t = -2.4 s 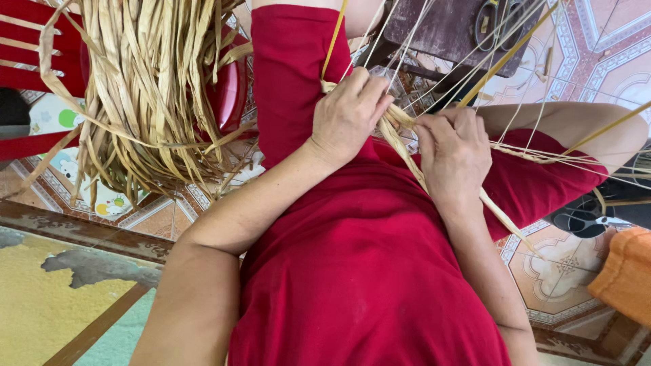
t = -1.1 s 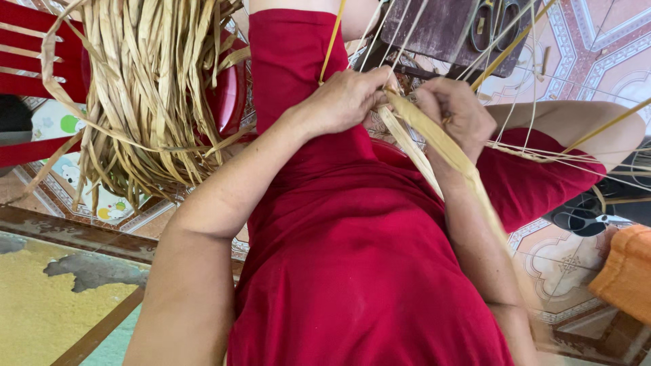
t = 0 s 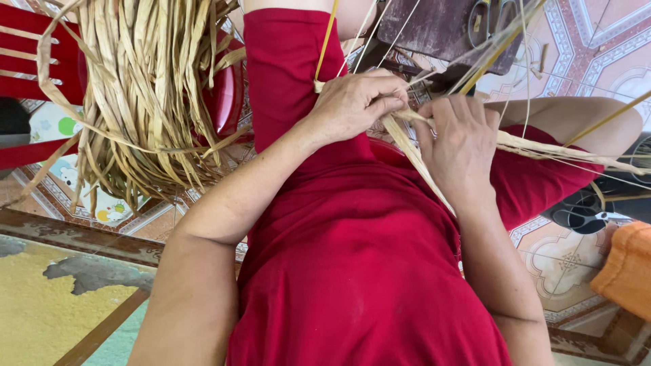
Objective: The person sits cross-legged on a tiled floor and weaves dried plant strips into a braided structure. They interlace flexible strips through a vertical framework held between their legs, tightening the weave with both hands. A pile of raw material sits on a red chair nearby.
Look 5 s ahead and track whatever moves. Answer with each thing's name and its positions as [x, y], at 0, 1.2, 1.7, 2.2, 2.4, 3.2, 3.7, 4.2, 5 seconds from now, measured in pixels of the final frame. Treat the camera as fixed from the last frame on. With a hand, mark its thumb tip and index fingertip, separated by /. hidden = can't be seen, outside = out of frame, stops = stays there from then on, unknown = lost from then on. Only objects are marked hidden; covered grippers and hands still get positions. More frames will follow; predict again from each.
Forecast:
wire basket frame with strings and braided edge: [437, 97] [445, 108] [437, 116] [460, 91] [450, 110] [450, 112] [445, 112] [445, 108] [472, 80]
dried plant strip: [524, 147] [501, 151] [553, 181] [582, 180] [566, 184] [468, 179] [550, 193] [547, 198] [560, 196]
dried plant strip: [417, 163] [441, 185] [511, 201] [489, 162] [523, 200] [481, 138] [546, 165] [542, 171] [570, 168]
left hand: [402, 102]/[402, 103] [400, 97]/[406, 85] [404, 130]/[402, 118] [405, 116]/[402, 105] [404, 109]/[401, 103] [415, 110]/[410, 112] [428, 133]/[427, 119] [410, 104]/[402, 87] [413, 112]/[411, 93]
right hand: [416, 123]/[427, 115] [545, 189]/[543, 179] [434, 127]/[436, 118] [437, 101]/[441, 90] [499, 98]/[493, 102] [584, 145]/[585, 138] [441, 126]/[458, 129] [435, 132]/[466, 131] [429, 106]/[435, 78]

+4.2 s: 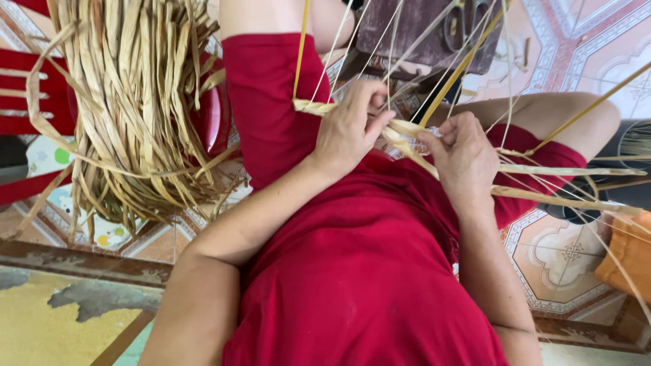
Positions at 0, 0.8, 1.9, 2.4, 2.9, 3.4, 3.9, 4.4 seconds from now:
wire basket frame with strings and braided edge: [425, 114] [449, 86] [472, 54] [447, 72] [449, 73] [467, 50] [453, 71] [459, 68]
dried plant strip: [529, 196] [543, 192] [546, 183] [537, 179] [582, 173] [541, 123] [590, 36] [567, 97]
dried plant strip: [524, 169] [550, 164] [571, 122] [518, 106] [589, 119] [580, 127] [574, 130] [542, 134]
left hand: [391, 113]/[381, 97] [394, 120]/[391, 102] [416, 77]/[410, 70] [410, 71]/[407, 61] [422, 93]/[420, 86] [413, 74]/[412, 74] [426, 76]/[423, 75] [445, 89]/[444, 85]
right hand: [419, 137]/[449, 134] [411, 113]/[414, 85] [438, 64]/[437, 27] [462, 118]/[464, 109] [484, 87]/[481, 76] [449, 70]/[448, 56] [485, 66]/[478, 70] [598, 62]/[605, 36]

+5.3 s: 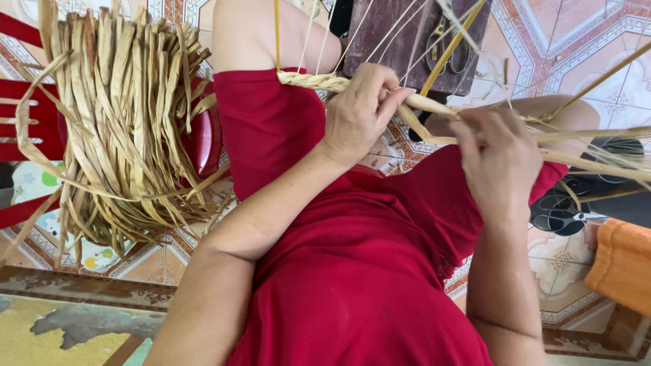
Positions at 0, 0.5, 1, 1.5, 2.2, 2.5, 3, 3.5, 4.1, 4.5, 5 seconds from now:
wire basket frame with strings and braided edge: [427, 86] [428, 86] [429, 81] [428, 82] [432, 86] [433, 87] [431, 84] [430, 90] [432, 83] [436, 72] [440, 71]
dried plant strip: [559, 159] [526, 131] [527, 123] [540, 131] [553, 140] [553, 139] [471, 134] [563, 135] [505, 162] [556, 111] [564, 79]
dried plant strip: [565, 135] [482, 193] [534, 45] [413, 28] [495, 48] [483, 50] [545, 150] [510, 160] [523, 151] [458, 163] [446, 156]
left hand: [408, 91]/[392, 85] [415, 90]/[411, 81] [418, 95]/[406, 94] [415, 91]/[405, 81] [421, 80]/[430, 69] [407, 103]/[410, 73] [413, 112]/[421, 85] [410, 120]/[428, 100] [422, 131]/[435, 114] [439, 103]/[439, 98] [438, 102]/[436, 96]
right hand: [460, 123]/[466, 122] [398, 179]/[402, 169] [475, 132]/[468, 123] [443, 80]/[459, 59] [487, 81]/[491, 68] [467, 85]/[465, 72] [520, 142]/[513, 139] [484, 165]/[504, 142] [527, 185]/[537, 170] [490, 143]/[483, 128] [479, 120]/[465, 122]

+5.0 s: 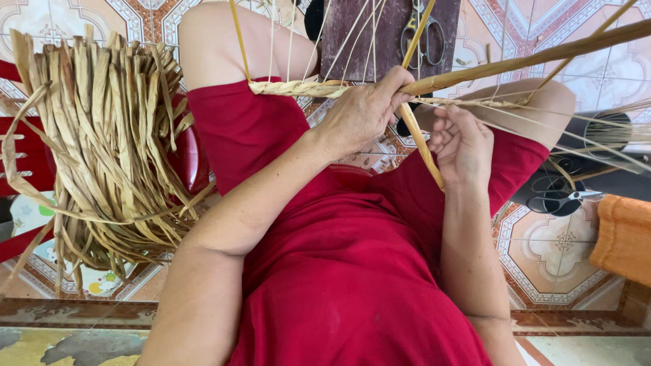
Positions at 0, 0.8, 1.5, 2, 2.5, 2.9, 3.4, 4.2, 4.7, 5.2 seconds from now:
dried plant strip: [529, 58] [554, 110] [524, 50] [501, 43] [508, 48] [553, 110] [522, 168] [544, 138] [497, 131] [497, 132]
dried plant strip: [423, 147] [438, 171] [410, 115] [412, 120] [432, 151] [438, 162] [446, 169] [525, 80] [461, 37] [501, 83]
left hand: [408, 94]/[406, 88] [423, 92]/[421, 92] [404, 88]/[407, 81] [402, 87]/[403, 78] [412, 85]/[412, 79] [424, 89]/[425, 85] [421, 91]/[431, 80] [427, 92]/[420, 86] [417, 89]/[413, 85] [427, 98]/[431, 89]
right hand: [456, 107]/[443, 110] [472, 86]/[477, 79] [419, 106]/[427, 98] [417, 101]/[429, 97] [445, 88]/[448, 82] [451, 53]/[459, 31] [442, 110]/[460, 111] [450, 118]/[448, 111] [552, 42]/[542, 52] [539, 78]/[524, 74]

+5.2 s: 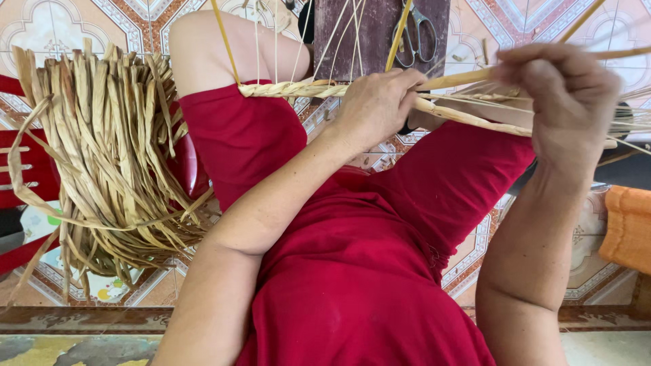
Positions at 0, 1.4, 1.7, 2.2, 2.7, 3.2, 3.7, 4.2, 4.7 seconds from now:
dried plant strip: [488, 124] [432, 139] [454, 130] [540, 101] [525, 46] [559, 113] [447, 99] [473, 106] [577, 143]
dried plant strip: [488, 74] [479, 177] [470, 130] [443, 123] [439, 120] [442, 124] [457, 141] [451, 136] [478, 107]
left hand: [417, 93]/[420, 84] [426, 84]/[421, 74] [426, 118]/[427, 104] [421, 87]/[413, 82] [422, 85]/[417, 75] [434, 86]/[440, 80] [440, 82]/[439, 88] [437, 85]/[413, 76] [447, 105]/[446, 98]
right hand: [526, 67]/[511, 64] [433, 161]/[443, 144] [490, 132]/[497, 127] [457, 103]/[462, 98] [452, 92]/[456, 84] [465, 58]/[457, 52] [460, 105]/[463, 101] [474, 121]/[480, 115] [476, 113]/[481, 106]

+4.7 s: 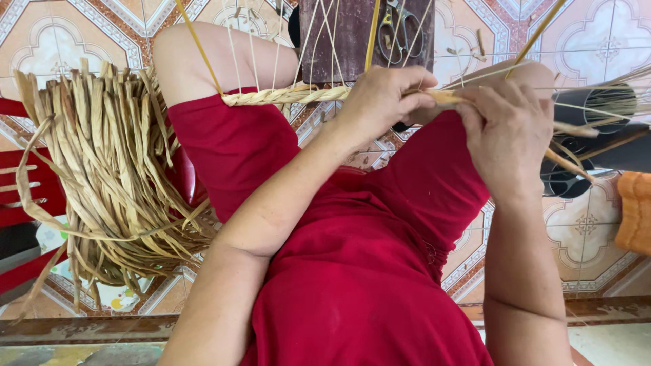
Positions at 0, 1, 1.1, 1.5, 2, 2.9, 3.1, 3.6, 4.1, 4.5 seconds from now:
wire basket frame with strings and braided edge: [367, 66] [364, 77] [364, 79] [364, 73] [361, 78] stops
dried plant strip: [565, 128] [466, 123] [466, 125] [453, 115] [520, 169] [537, 41] [551, 57] [532, 40] [574, 86] [564, 104]
dried plant strip: [463, 99] [500, 49] [560, 95] [550, 123] [548, 138] [460, 97] [452, 109] [443, 163] [474, 151] [460, 140]
left hand: [432, 99]/[432, 92] [422, 79]/[420, 80] [430, 79]/[429, 73] [439, 77]/[432, 80] [432, 87]/[426, 70] [438, 80]/[430, 72] [438, 79]/[433, 72] [437, 74]/[434, 68] [450, 85]/[445, 81] [455, 79]/[448, 85]
right hand: [461, 105]/[465, 97] [481, 61]/[483, 60] [477, 45]/[479, 48] [460, 96]/[473, 93] [458, 101]/[463, 96] [472, 102]/[472, 100] [462, 107]/[467, 106] [461, 101]/[471, 96] [458, 79]/[461, 76] [469, 102]/[471, 92]

